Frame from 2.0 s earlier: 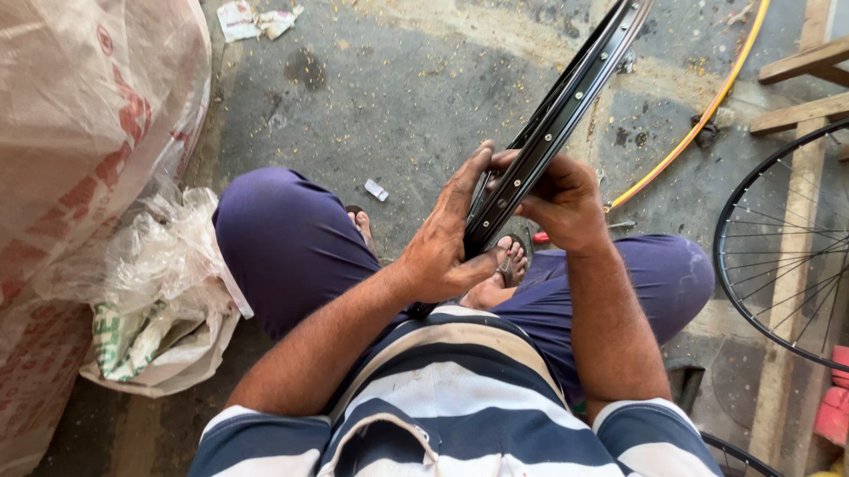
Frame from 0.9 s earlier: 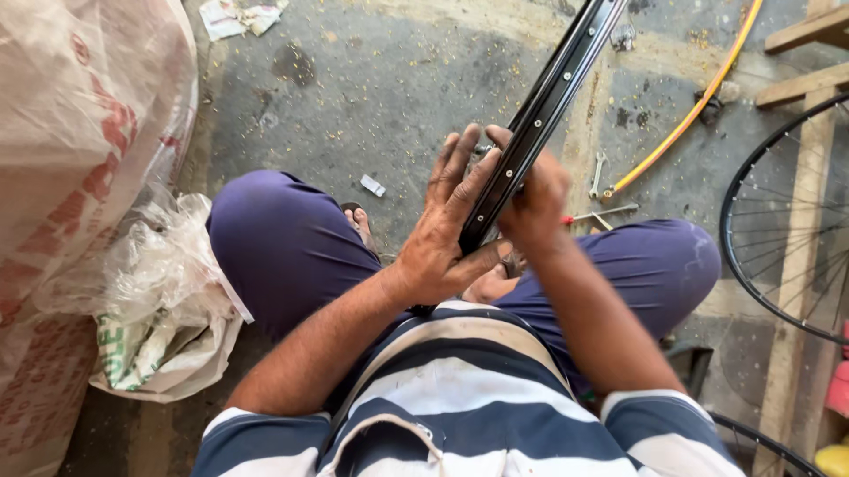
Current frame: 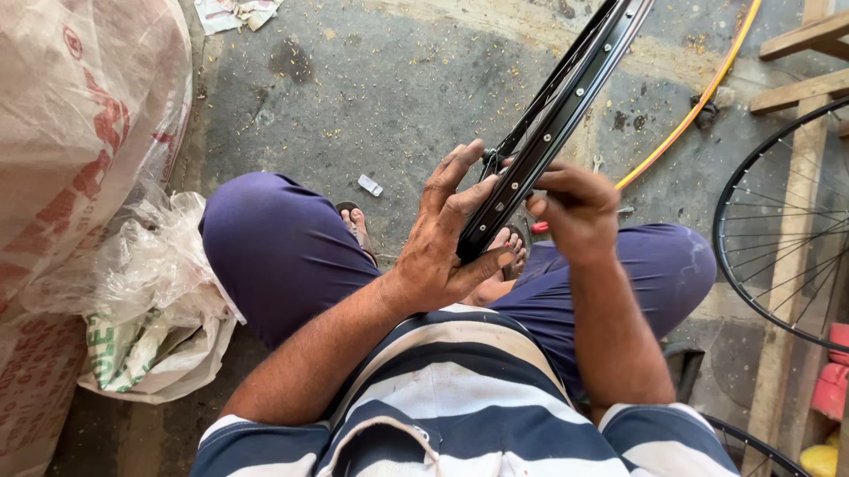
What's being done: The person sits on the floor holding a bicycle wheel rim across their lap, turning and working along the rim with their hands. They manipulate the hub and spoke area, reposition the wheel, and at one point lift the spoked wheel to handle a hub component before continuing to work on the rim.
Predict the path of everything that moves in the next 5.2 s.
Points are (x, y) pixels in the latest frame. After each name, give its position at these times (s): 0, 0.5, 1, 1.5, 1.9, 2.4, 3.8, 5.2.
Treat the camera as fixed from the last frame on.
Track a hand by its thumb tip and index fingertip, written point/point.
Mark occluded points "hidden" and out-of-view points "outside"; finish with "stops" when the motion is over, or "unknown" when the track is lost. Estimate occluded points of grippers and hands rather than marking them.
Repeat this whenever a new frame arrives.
left hand: (509, 254)/(493, 177) (509, 257)/(492, 178) (505, 246)/(493, 172) (501, 244)/(484, 166) (501, 243)/(483, 166) (505, 249)/(488, 174) (515, 227)/(482, 147) (490, 253)/(467, 152)
right hand: (522, 210)/(528, 186) (502, 185)/(522, 167) (485, 171)/(483, 144) (498, 200)/(498, 164) (499, 176)/(514, 165) (521, 179)/(505, 160) (519, 193)/(514, 185) (500, 192)/(537, 180)

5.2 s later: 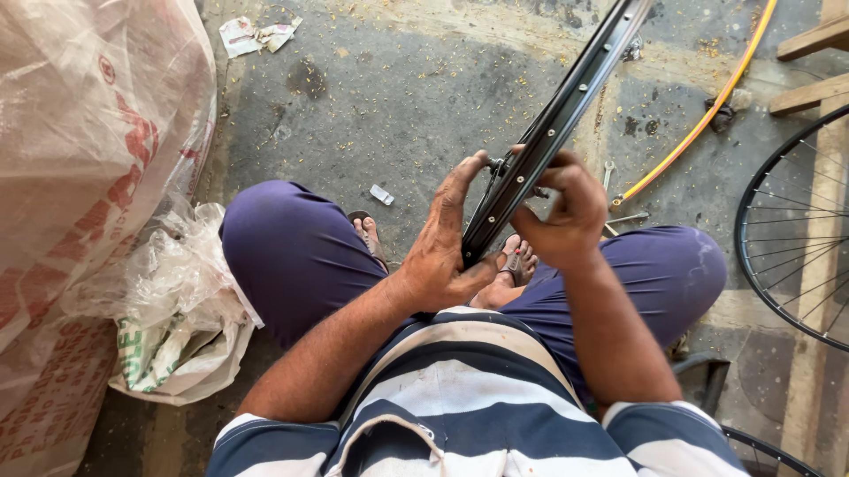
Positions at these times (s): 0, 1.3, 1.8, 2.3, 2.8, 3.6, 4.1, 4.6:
black spoked bicycle wheel: (537, 151) (535, 159) (527, 156) (538, 157) (533, 168) (530, 162) (524, 156) (540, 149)
left hand: (495, 257)/(468, 159) (493, 251)/(490, 180) (518, 221)/(499, 124) (491, 256)/(496, 174) (500, 264)/(481, 171) (498, 259)/(466, 169) (550, 187)/(525, 74) (501, 246)/(503, 158)
right hand: (503, 197)/(539, 185) (527, 205)/(519, 157) (508, 196)/(532, 158) (527, 196)/(528, 170) (503, 181)/(531, 192) (520, 209)/(510, 171) (535, 175)/(530, 158) (533, 180)/(533, 169)

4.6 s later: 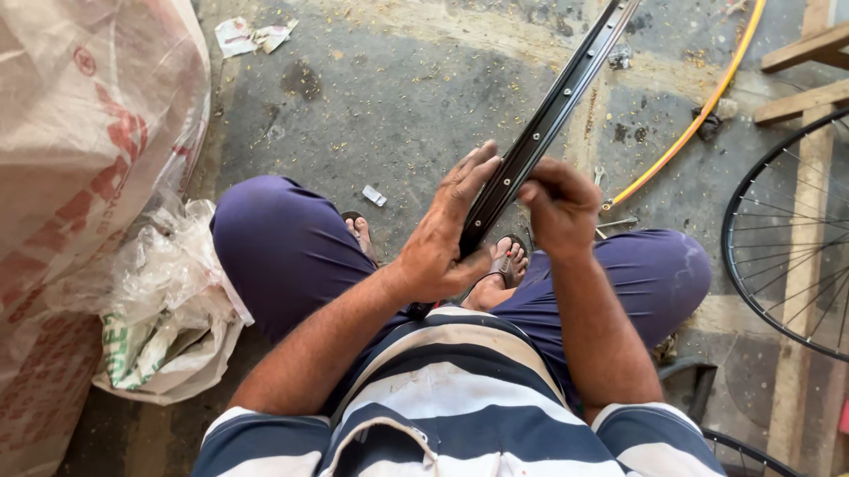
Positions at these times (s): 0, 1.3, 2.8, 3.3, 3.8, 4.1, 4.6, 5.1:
black spoked bicycle wheel: (528, 150) (533, 157) (539, 164) (527, 163) (539, 165) (527, 162) (533, 165) (538, 163)
left hand: (489, 245)/(491, 157) (486, 252)/(470, 154) (476, 265)/(477, 167) (481, 257)/(473, 161) (486, 263)/(481, 168) (484, 255)/(471, 163) (482, 262)/(473, 166) (481, 264)/(473, 167)
right hand: (522, 181)/(522, 170) (510, 214)/(508, 161) (522, 215)/(522, 167) (519, 193)/(530, 180) (498, 181)/(538, 184) (522, 193)/(524, 176) (496, 186)/(534, 193) (524, 212)/(509, 168)

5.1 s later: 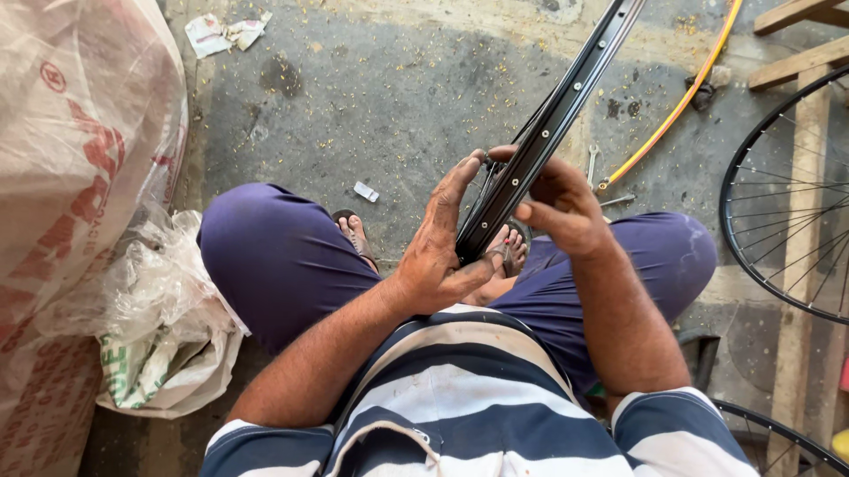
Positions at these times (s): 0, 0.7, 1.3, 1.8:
right hand: (521, 203)/(503, 157) (502, 179)/(527, 166) (532, 184)/(511, 155) (494, 178)/(527, 183)

